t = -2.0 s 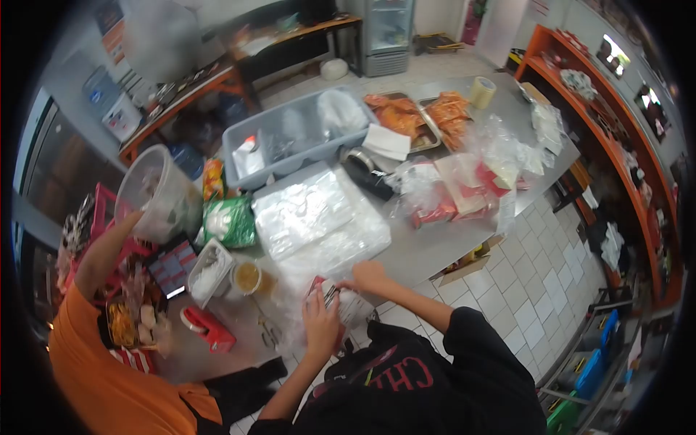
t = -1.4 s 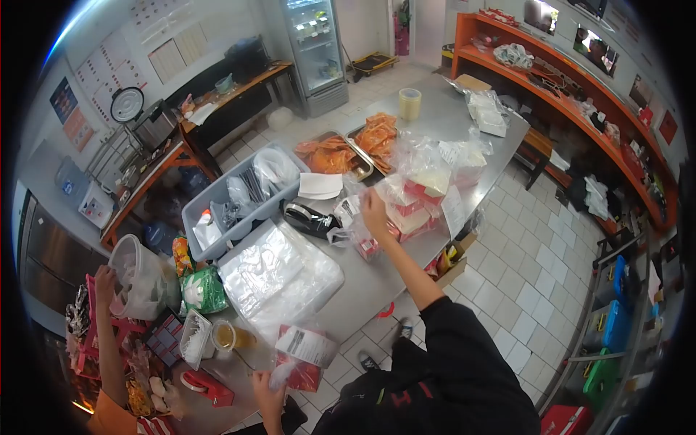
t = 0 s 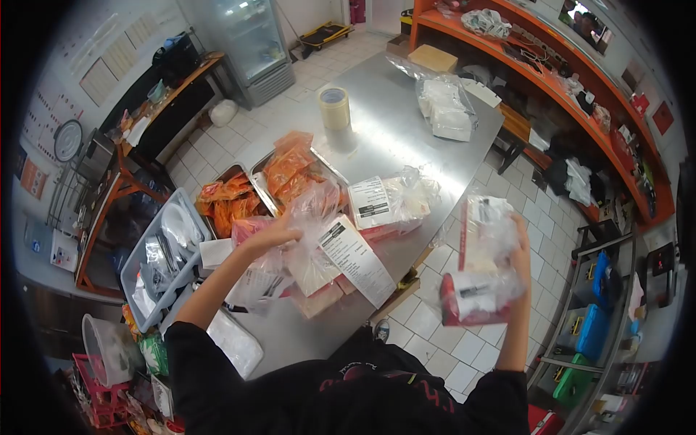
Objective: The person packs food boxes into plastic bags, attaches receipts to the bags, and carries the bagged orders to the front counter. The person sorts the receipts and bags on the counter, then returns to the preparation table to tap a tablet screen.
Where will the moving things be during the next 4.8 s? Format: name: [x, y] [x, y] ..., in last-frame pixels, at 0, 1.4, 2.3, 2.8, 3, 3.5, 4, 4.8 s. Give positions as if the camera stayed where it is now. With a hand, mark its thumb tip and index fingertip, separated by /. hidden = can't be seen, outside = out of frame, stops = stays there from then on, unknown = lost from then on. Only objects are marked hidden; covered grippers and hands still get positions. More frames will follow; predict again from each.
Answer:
bagged red food box with receipt: [476, 297] [551, 264] [631, 220] [620, 168] [618, 133] [590, 80] [586, 66] [586, 66]
large bag of stacked food boxes: [323, 259] [355, 282] [550, 125] [573, 100] [575, 90] [560, 71] stops
bagged cream and red box with receipt: [486, 232] [507, 246] [624, 198] [613, 158] [607, 124] [579, 73] [576, 66] [579, 62]
bagged cream and red box with receipt: [389, 204] [520, 194] [640, 202] [625, 166] [615, 127] [576, 70] [566, 67] [566, 67]
small red box in clear bag: [259, 277] hidden [554, 142] [575, 100] [577, 87] [565, 73] [565, 73] [565, 82]
left hand: [294, 233]/[291, 197] [367, 237]/[346, 218] [552, 103]/[546, 101] [572, 81]/[570, 80] [576, 76]/[573, 73] [567, 70]/[565, 68] [565, 71]/[560, 62] [567, 80]/[563, 78]
right hand: [504, 237]/[503, 219] [545, 217]/[539, 221] [646, 206]/[645, 217] [626, 165]/[625, 172] [614, 128]/[616, 133] [579, 70]/[580, 71] [576, 72]/[578, 66] [575, 88]/[572, 88]

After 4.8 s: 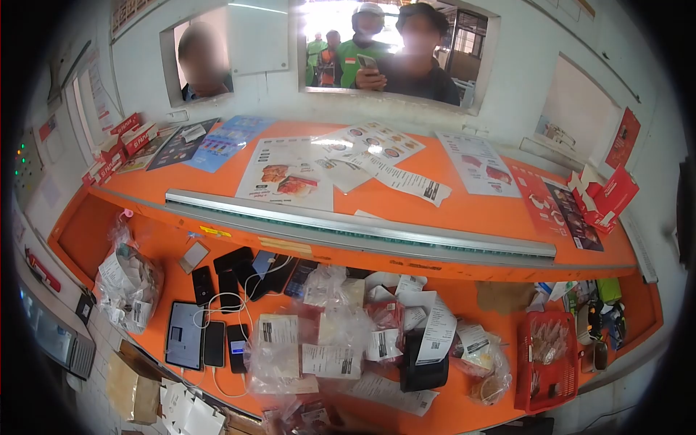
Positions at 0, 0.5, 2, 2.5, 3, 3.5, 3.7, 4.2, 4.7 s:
small red box in clear bag: [299, 417] [302, 412] [312, 408] stops
stack of long paper receipts: [394, 395] [394, 395] [383, 393] [390, 372] [390, 366] [373, 368] [371, 370] [372, 366] [384, 381]
left hand: [303, 411]/[293, 395] [332, 426]/[335, 414] [271, 386]/[275, 382] [383, 386]/[389, 375] [366, 370]/[372, 363] [370, 382]/[368, 367] [373, 383]/[369, 367] [356, 368]/[364, 363] [383, 393]/[389, 378]
right hand: [341, 414]/[340, 401] [365, 402]/[367, 395] [377, 394]/[375, 374] [394, 384]/[405, 378] [415, 377]/[430, 359] [410, 385]/[428, 373] [407, 397]/[420, 388] [418, 387]/[438, 362] [387, 387]/[402, 368]

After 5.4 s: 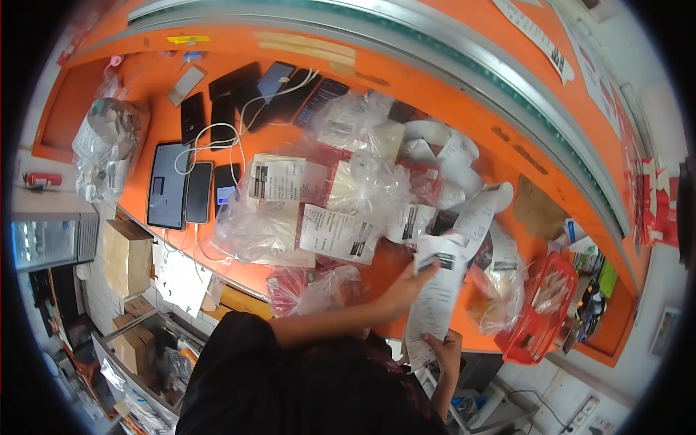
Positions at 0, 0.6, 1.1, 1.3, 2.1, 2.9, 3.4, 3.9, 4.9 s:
small red box in clear bag: [311, 291] [311, 291] [311, 291] [325, 291] [309, 305] [297, 420] outside outside outside
stack of long paper receipts: [435, 296] [390, 304] [392, 293] [393, 294] [398, 301] stops
left hand: [437, 264]/[448, 265] [384, 299]/[388, 294] [369, 331]/[374, 319] [306, 288]/[306, 265] [300, 348]/[259, 304] [303, 423]/[303, 418] outside outside outside
right hand: [423, 335]/[426, 327] [408, 323]/[412, 322] [415, 314]/[426, 305] [412, 314]/[420, 306] [345, 321]/[353, 298] [287, 392]/[276, 390] [292, 378]/[296, 374] [224, 410]/[226, 409] outside

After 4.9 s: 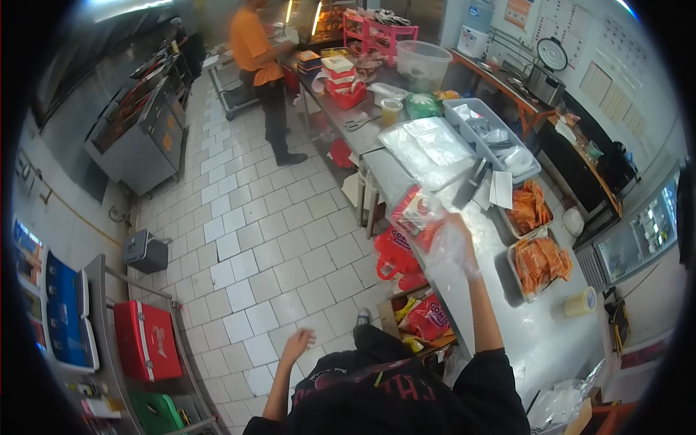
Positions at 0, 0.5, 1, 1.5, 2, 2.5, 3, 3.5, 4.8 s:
small red box in clear bag: [422, 219] [476, 218] [387, 405] outside outside hidden hidden hidden hidden
left hand: [309, 332]/[312, 333] [287, 304]/[288, 309] [296, 213]/[295, 216] [396, 417]/[393, 415] outside outside unknown
right hand: [448, 226]/[444, 218] [454, 204]/[446, 204] [381, 405]/[386, 406] outside unknown

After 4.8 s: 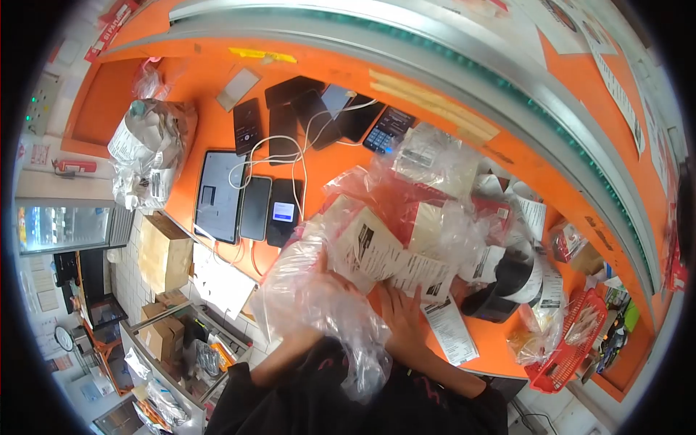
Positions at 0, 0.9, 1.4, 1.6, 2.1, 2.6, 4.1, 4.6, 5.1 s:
bagged red food box with receipt: [487, 237] [487, 237] [487, 237] [487, 237] hidden hidden [474, 243] [469, 246] [464, 246]
large bag of stacked food boxes: [324, 261] [300, 218] [296, 220] [296, 218] stops
bagged cream and red box with receipt: [427, 245] [427, 245] [427, 245] [427, 245] [427, 245] [427, 245] [405, 265] [397, 263] [392, 261]
bagged cream and red box with receipt: [435, 161] [435, 161] [429, 161] [430, 161] [382, 133] [373, 138] stops
left hand: [335, 290]/[327, 284] [257, 214]/[254, 205] [262, 208]/[258, 199] [258, 204]/[254, 196] [251, 195]/[245, 186] [244, 252]/[234, 237] [422, 264]/[420, 231] [406, 244]/[392, 223] [406, 242]/[384, 228]
right hand: [364, 321]/[381, 286] [311, 260]/[327, 233] [447, 163]/[446, 145] [457, 156]/[458, 146] [401, 128]/[400, 117] [435, 198]/[447, 184] [513, 234]/[504, 230] [505, 253]/[505, 244] [447, 338]/[458, 328]

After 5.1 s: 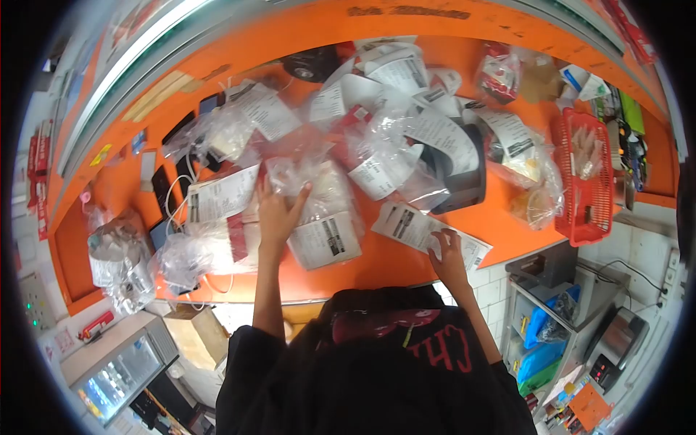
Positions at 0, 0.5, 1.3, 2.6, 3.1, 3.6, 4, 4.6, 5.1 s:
bagged cream and red box with receipt: [322, 212] [317, 207] [317, 206] [294, 241] [294, 241] [294, 241] hidden hidden hidden
stack of long paper receipts: [431, 236] [431, 241] [432, 241] [381, 284] [381, 284] hidden hidden hidden hidden
left hand: [304, 189]/[286, 191] [308, 187]/[282, 171] [305, 188]/[290, 171] [288, 322]/[287, 318] [407, 354]/[410, 350] [441, 350]/[441, 345] [453, 384]/[453, 379] [428, 421]/[427, 419] outside
right hand: [433, 249]/[436, 233] [429, 254]/[433, 235] [431, 252]/[435, 235] [342, 305]/[341, 291] [298, 311]/[300, 305] [301, 299]/[302, 293] [355, 386]/[353, 382] outside outside

